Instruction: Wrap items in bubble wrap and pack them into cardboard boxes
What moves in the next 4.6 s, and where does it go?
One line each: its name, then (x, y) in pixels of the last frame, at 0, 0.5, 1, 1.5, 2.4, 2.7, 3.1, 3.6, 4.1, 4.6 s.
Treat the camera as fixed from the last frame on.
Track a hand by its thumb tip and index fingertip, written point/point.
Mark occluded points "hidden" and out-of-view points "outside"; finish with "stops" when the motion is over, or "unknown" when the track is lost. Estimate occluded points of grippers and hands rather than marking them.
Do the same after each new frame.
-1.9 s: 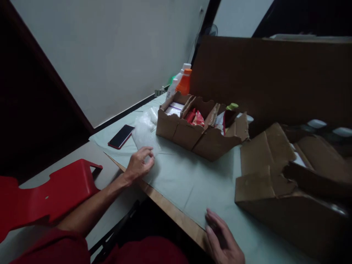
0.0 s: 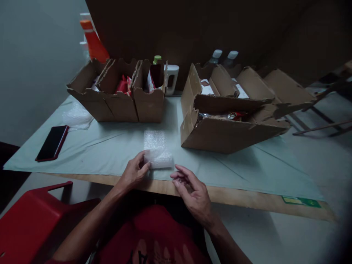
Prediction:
cardboard box with rice cracker packet: (228, 128) (228, 128) (228, 128) (228, 128) (228, 128) (228, 128) (229, 129) (230, 129) (238, 127) (189, 148)
bubble wrap strip: (157, 150) (154, 148) (156, 150) (158, 159) (179, 178) (188, 181) outside (254, 132) (167, 157) (167, 157)
left hand: (149, 163)/(151, 153) (147, 166)/(148, 151) (147, 157)/(150, 150) (148, 159)/(150, 150) (182, 182)/(184, 180) (193, 180)/(194, 172) (206, 135)/(215, 132) (203, 135)/(213, 135) (196, 141)/(190, 115) (166, 157)/(159, 148)
right hand: (175, 180)/(172, 165) (161, 165)/(154, 162) (163, 164)/(157, 158) (163, 167)/(158, 161) (185, 187)/(181, 168) (210, 185)/(206, 183) outside (256, 133)/(251, 139) (319, 139)/(317, 127) (220, 162)/(218, 155)

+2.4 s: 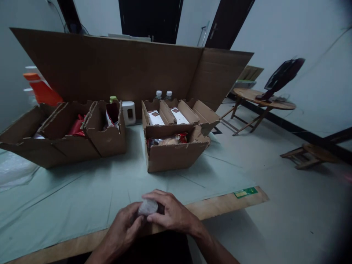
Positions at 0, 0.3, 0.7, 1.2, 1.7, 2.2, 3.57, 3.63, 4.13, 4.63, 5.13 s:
cardboard box with rice cracker packet: (175, 149) (175, 149) (176, 147) (176, 147) (178, 146) (148, 174) (126, 186) (125, 185) (105, 178) (152, 155) (148, 151)
bubble wrap strip: (148, 208) (156, 208) (229, 129) (189, 148) (108, 198) stops
left hand: (145, 213)/(150, 210) (154, 208)/(156, 197) (157, 159)/(162, 155) (155, 159)/(162, 157) (152, 165)/(141, 144) (127, 190)/(120, 181) (96, 193)/(83, 180) (93, 196)/(79, 183) unknown
right hand: (149, 218)/(142, 197) (170, 206)/(166, 205) (238, 135)/(240, 130) (194, 147)/(193, 152) (220, 147)/(218, 138) (174, 179)/(173, 173) (146, 143)/(139, 142) (153, 150)/(145, 146) (136, 182)/(129, 176) (161, 177)/(160, 164) (156, 175)/(157, 164)

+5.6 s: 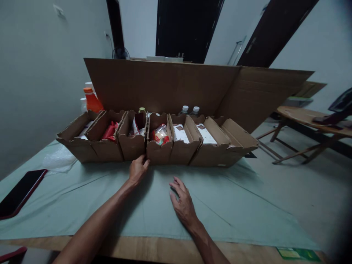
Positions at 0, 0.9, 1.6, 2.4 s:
cardboard box with rice cracker packet: (159, 141) (158, 138) (149, 132) (149, 132)
left hand: (147, 161)/(148, 158) (137, 196)/(143, 189) (116, 175)/(118, 169) unknown
right hand: (172, 192)/(168, 184) (152, 160)/(149, 156) (135, 147)/(134, 146) outside/(197, 220)

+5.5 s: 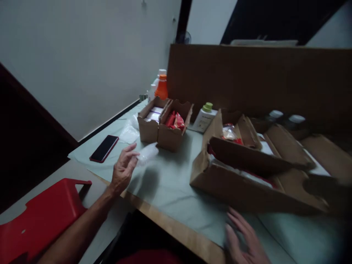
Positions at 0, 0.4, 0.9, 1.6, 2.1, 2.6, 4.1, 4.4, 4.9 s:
bubble wrap strip: (146, 153) (201, 224) (218, 222) (219, 231) (219, 228) (217, 226) (188, 230) (184, 230) (176, 196)
left hand: (137, 156)/(139, 155) (188, 206)/(190, 208) (209, 223)/(210, 188) (169, 203)/(170, 196) (172, 191)/(169, 187) (183, 207)/(188, 202) (172, 166)/(176, 158) (161, 179)/(168, 164) (163, 209)/(166, 198)
right hand: (226, 226)/(224, 214) (212, 228)/(205, 214) (235, 232)/(228, 230) (286, 260)/(277, 255) (289, 263)/(285, 259) (230, 230)/(223, 217) outside/(195, 249) outside (203, 225)/(190, 202)

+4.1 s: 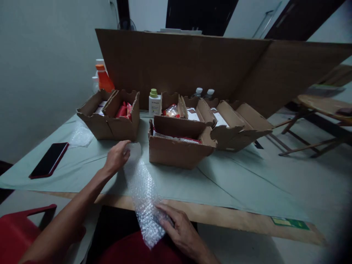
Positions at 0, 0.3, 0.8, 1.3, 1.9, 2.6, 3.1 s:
bubble wrap strip: (143, 194) (138, 196) (128, 173) (130, 171) (129, 173) (131, 174) (131, 177)
left hand: (128, 151)/(131, 143) (120, 165)/(123, 150) (123, 189)/(127, 179) (124, 184)/(122, 168) (124, 189)/(126, 178) (123, 183)/(124, 173) (124, 180)/(126, 171)
right hand: (161, 220)/(153, 206) (153, 238)/(145, 223) (148, 184)/(144, 174) (143, 193)/(135, 189) (143, 187)/(140, 179) (139, 186)/(138, 175) (140, 179)/(139, 171)

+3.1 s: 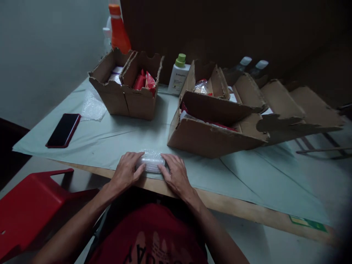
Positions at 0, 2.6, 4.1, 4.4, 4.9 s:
cardboard box with white and red pouches: (215, 126) (217, 128) (159, 131) (156, 127) (160, 122)
bubble wrap strip: (151, 161) (163, 127) stops
left hand: (142, 163)/(144, 154) (173, 144)/(173, 130) unknown
right hand: (160, 164)/(159, 155) (276, 110)/(271, 107) (189, 130)/(199, 110) (186, 125)/(191, 104) (183, 126)/(181, 111)

